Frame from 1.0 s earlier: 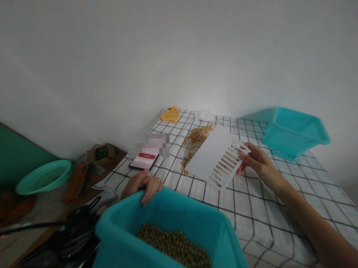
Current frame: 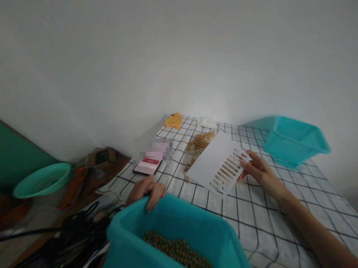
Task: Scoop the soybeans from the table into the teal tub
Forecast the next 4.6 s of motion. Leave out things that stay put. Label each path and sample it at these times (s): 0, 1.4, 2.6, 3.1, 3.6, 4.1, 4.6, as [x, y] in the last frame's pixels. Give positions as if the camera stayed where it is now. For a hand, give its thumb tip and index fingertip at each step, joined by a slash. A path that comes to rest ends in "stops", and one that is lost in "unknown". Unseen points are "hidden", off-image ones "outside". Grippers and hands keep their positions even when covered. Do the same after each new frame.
right hand: [239, 162]/[239, 162] [249, 158]/[247, 159] [246, 157]/[246, 159] [264, 147]/[265, 148] [277, 142]/[280, 142] [236, 120]/[240, 121] [209, 120]/[211, 121]

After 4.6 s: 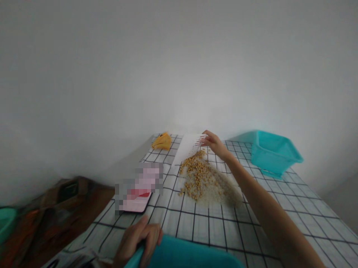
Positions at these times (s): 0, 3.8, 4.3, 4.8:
left hand: [150, 214]/[144, 263] [136, 255]/outside unknown
right hand: [201, 140]/[203, 140] [224, 172]/[225, 172] [224, 172]/[225, 172] [224, 175]/[224, 175]

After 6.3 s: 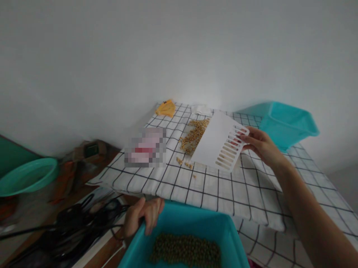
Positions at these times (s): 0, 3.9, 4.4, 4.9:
right hand: [238, 137]/[237, 136] [230, 142]/[227, 141] [234, 138]/[232, 137] [230, 140]/[228, 138]

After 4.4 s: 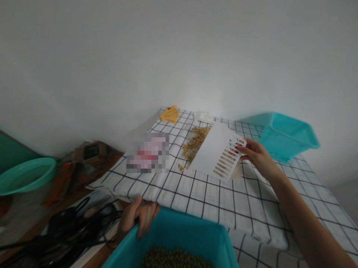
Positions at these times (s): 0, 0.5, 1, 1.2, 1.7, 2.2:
right hand: [236, 147]/[234, 146] [233, 149]/[231, 147] [228, 158]/[226, 159] [232, 150]/[230, 149] [229, 150]/[227, 150] [234, 146]/[234, 146]

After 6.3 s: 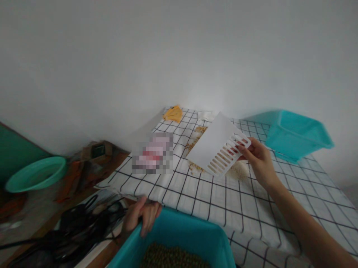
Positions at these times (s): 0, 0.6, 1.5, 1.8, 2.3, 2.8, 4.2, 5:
left hand: [145, 197]/[138, 236] [148, 194]/[141, 230] [149, 194]/[145, 232] [149, 192]/[148, 231] [148, 191]/[145, 229] [149, 191]/[147, 230] [148, 191]/[148, 229] [147, 191]/[149, 229]
right hand: [237, 146]/[237, 146] [236, 149]/[237, 151] [242, 143]/[242, 142] [240, 145]/[240, 143] [238, 147]/[237, 146] [229, 160]/[229, 159] [257, 138]/[257, 137] [249, 140]/[250, 140]

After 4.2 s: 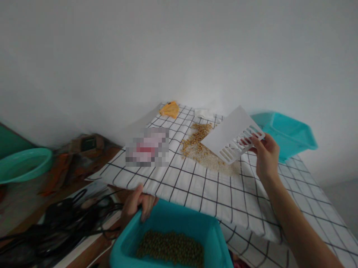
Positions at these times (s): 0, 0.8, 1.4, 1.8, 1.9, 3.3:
right hand: [251, 137]/[251, 136] [244, 139]/[244, 138] [238, 142]/[239, 142] [236, 143]/[238, 144] [236, 143]/[237, 145] [236, 146]/[238, 147]

